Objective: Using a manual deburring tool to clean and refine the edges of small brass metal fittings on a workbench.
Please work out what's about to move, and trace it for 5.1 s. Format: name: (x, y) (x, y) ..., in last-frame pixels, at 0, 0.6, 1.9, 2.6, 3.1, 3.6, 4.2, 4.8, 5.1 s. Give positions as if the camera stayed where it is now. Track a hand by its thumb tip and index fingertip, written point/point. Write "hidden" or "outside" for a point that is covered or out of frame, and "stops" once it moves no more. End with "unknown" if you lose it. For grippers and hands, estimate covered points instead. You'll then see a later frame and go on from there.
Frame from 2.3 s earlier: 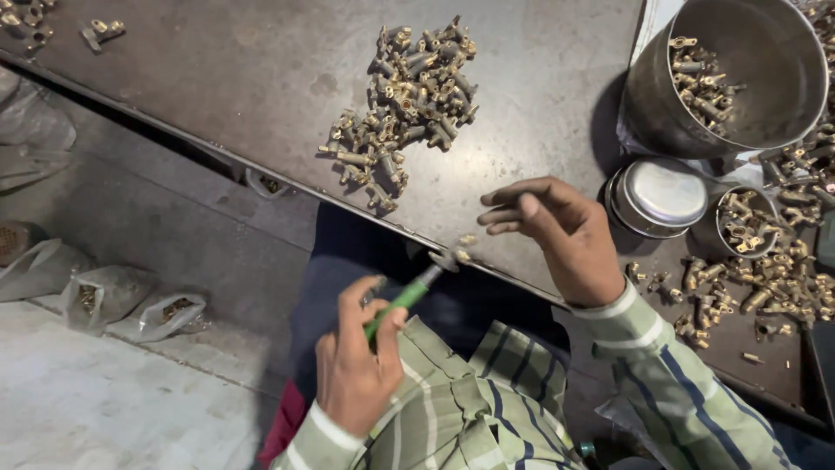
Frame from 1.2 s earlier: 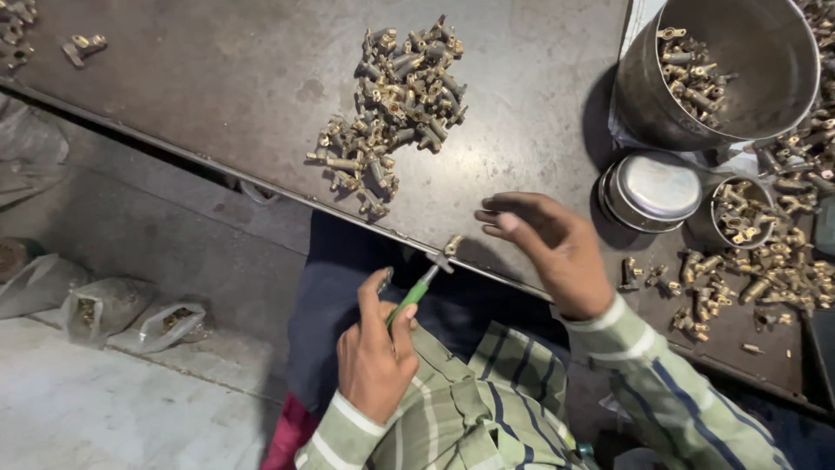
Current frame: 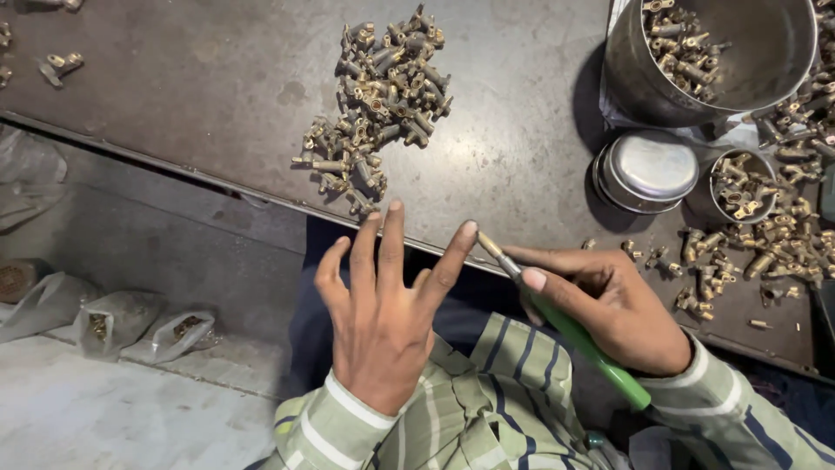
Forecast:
green-handled deburring tool: (574, 332) (575, 325) (444, 249) (449, 259) (442, 267) (470, 266) (456, 262) (462, 278) (448, 280)
small brass valve fitting: hidden hidden (518, 222) (524, 214) (525, 210) (531, 205) (527, 204) (535, 216) (546, 199)
left hand: (420, 273)/(470, 224) (434, 300)/(489, 235) (415, 273)/(399, 241) (414, 273)/(408, 248) (417, 281)/(407, 242) (440, 283)/(438, 255) (444, 278)/(432, 241) (435, 289)/(425, 250) (436, 287)/(409, 242)
right hand: (529, 281)/(499, 254) (537, 268)/(499, 244) (533, 196)/(505, 183) (550, 201)/(524, 186) (536, 213)/(522, 202) (546, 205)/(533, 192) (539, 198)/(519, 176) (551, 219)/(537, 204) (566, 205)/(547, 187)

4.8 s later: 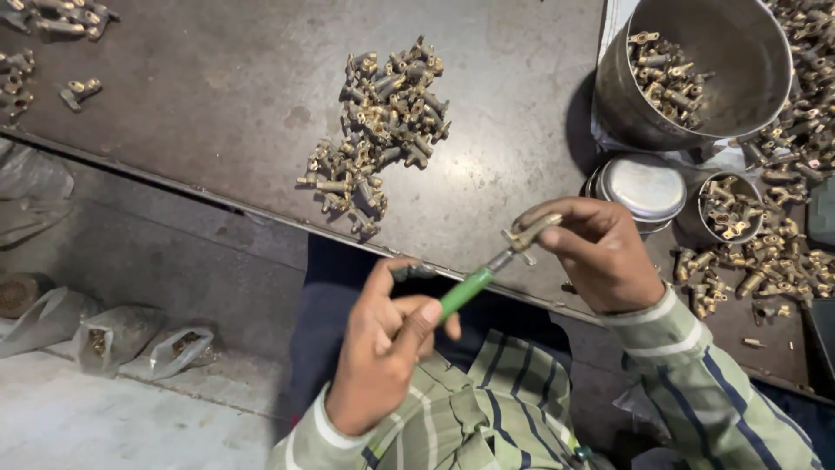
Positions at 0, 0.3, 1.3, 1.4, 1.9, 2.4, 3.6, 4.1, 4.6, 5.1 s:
green-handled deburring tool: (461, 294) (448, 295) (417, 281) (418, 284) (348, 307) (424, 283) (446, 292) (572, 340) (578, 348) (521, 309)
small brass valve fitting: (531, 234) (542, 218) (729, 53) hidden hidden hidden hidden hidden hidden hidden
small brass valve fitting: (370, 197) (370, 197) (370, 197) (370, 197) (404, 202) (478, 226) (517, 249) hidden hidden hidden
left hand: (434, 304)/(425, 266) (436, 302)/(410, 259) (406, 291)/(380, 256) (405, 296)/(378, 260) (338, 327)/(307, 300) (412, 302)/(397, 272) (433, 308)/(405, 260) (445, 322)/(445, 250) (409, 323)/(463, 251) (485, 325)/(435, 245)
right hand: (546, 237)/(533, 223) (560, 224)/(543, 207) (799, 70)/(775, 60) (741, 83)/(739, 64) (393, 206)/(396, 189) (494, 222)/(494, 217) (524, 219)/(496, 206) (527, 289)/(504, 267) (531, 289)/(496, 270) (513, 249)/(494, 244)

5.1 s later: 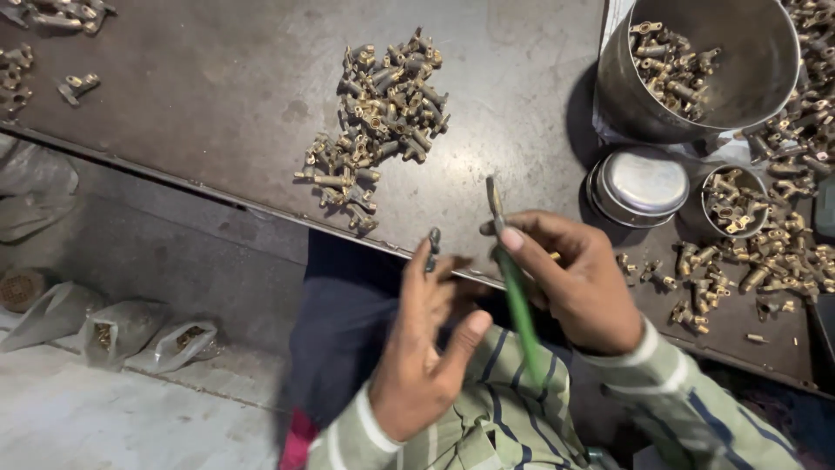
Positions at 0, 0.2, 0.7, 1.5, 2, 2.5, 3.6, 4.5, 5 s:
green-handled deburring tool: (517, 300) (446, 260) (452, 271) (438, 269) (454, 277) (446, 279) (421, 271) (351, 287) (426, 260)
small brass valve fitting: hidden hidden (516, 223) (510, 226) (510, 220) (531, 206) hidden hidden hidden
small brass valve fitting: (360, 219) (360, 219) (360, 219) (360, 219) (360, 219) (360, 219) (360, 219) (438, 206) (467, 215)
left hand: (480, 316)/(429, 235) (435, 290)/(405, 249) (423, 296)/(427, 262) (404, 285)/(425, 271) (428, 288)/(422, 260) (439, 291)/(421, 253) (410, 281)/(386, 243) (344, 305)/(312, 272) (395, 312)/(411, 265)
right hand: (509, 240)/(491, 235) (487, 233)/(472, 227) (541, 211)/(512, 188) (529, 213)/(512, 209) (531, 216)/(517, 204) (555, 202)/(538, 183) (781, 68)/(784, 38) (452, 209)/(445, 206) (479, 232)/(481, 224)

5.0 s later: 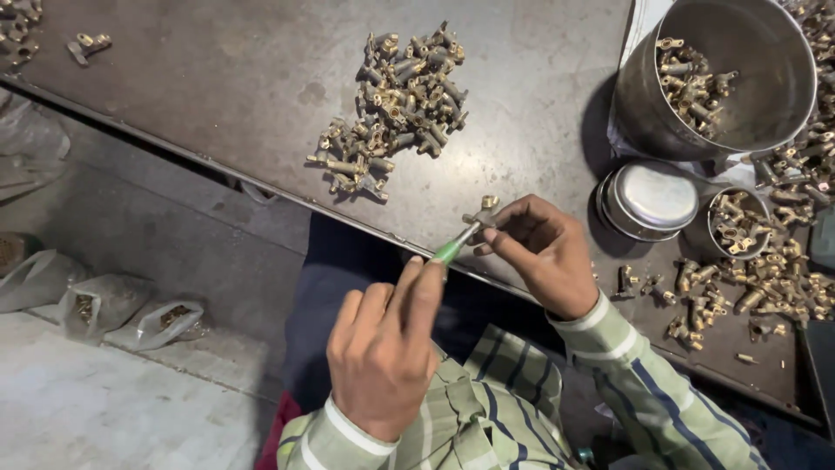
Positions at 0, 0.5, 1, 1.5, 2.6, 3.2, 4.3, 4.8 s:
green-handled deburring tool: (445, 255) (388, 300) (430, 282) (497, 298) (562, 347) (559, 336) (453, 276) (464, 266)
small brass valve fitting: (483, 214) (433, 240) (480, 220) hidden hidden (569, 289) (585, 200) (568, 195)
left hand: (408, 305)/(430, 258) (385, 315)/(364, 287) (415, 295)/(394, 254) (475, 299)/(453, 236) (433, 277)/(491, 209) (460, 297)/(488, 212) (427, 290)/(410, 244) (439, 283)/(435, 243)
right hand: (493, 232)/(495, 225) (471, 262)/(469, 250) (473, 219)/(463, 212) (510, 263)/(485, 250) (514, 304)/(498, 270) (515, 302)/(501, 258) (599, 192)/(574, 172) (576, 187)/(552, 170)

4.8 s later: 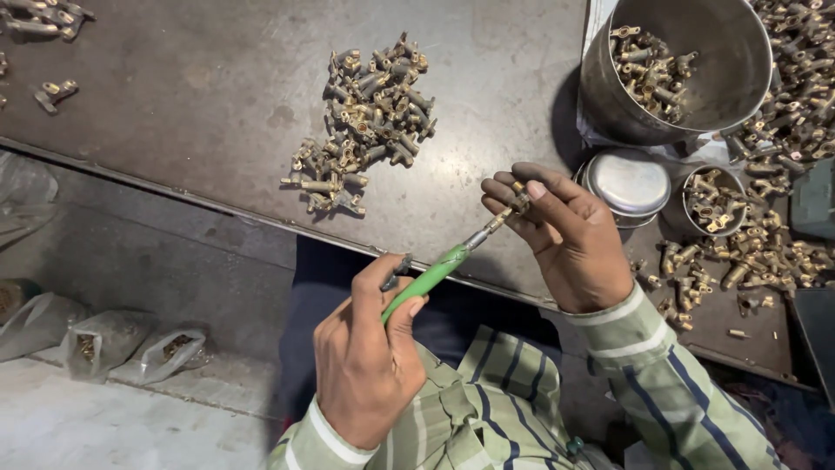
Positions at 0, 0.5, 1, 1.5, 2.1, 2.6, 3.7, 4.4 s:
green-handled deburring tool: (431, 278) (423, 290) (440, 297) (439, 294) (438, 292) (443, 287) (431, 290) (429, 293)
small brass valve fitting: (519, 200) (508, 226) (514, 240) (516, 230) (512, 234) (518, 224) (504, 241) (505, 227)
left hand: (409, 297)/(399, 258) (398, 300)/(375, 257) (410, 309)/(395, 269) (416, 314)/(394, 266) (409, 316)/(407, 270) (433, 295)/(417, 265) (415, 308)/(405, 279) (420, 302)/(394, 267)
right hand: (537, 187)/(514, 172) (537, 230)/(525, 220) (533, 239)/(513, 229) (540, 230)/(519, 216) (565, 193)/(543, 220) (533, 226)/(518, 202) (522, 233)/(506, 226) (534, 229)/(524, 208)

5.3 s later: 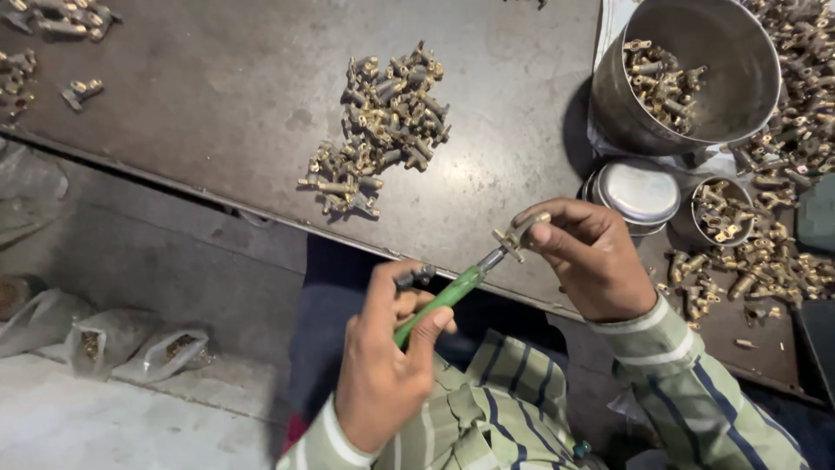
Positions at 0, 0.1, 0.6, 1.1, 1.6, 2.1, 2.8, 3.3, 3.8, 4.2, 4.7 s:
green-handled deburring tool: (446, 298) (460, 296) (453, 298) (445, 299) (435, 287) (463, 283) (554, 333) (551, 333) (538, 331) (530, 324) (527, 323)
small brass valve fitting: (522, 235) (560, 202) (559, 205) (553, 211) (564, 248) (571, 272) (582, 308) (579, 307) hidden hidden hidden
left hand: (441, 305)/(422, 265) (439, 308)/(433, 272) (438, 305)/(420, 258) (432, 305)/(413, 260) (422, 299)/(395, 249) (448, 299)/(415, 246) (449, 316)/(436, 234) (441, 333)/(442, 263) (444, 334)/(437, 256) (443, 342)/(441, 275) (439, 345)/(443, 282)
right hand: (540, 233)/(525, 222) (582, 201)/(561, 201) (581, 208)/(567, 192) (571, 215)/(563, 192) (582, 221)/(546, 222) (522, 251)/(493, 271) (537, 317)/(512, 265) (535, 315)/(505, 267) (535, 309)/(505, 271) (527, 316)/(499, 278) (526, 317)/(500, 279)

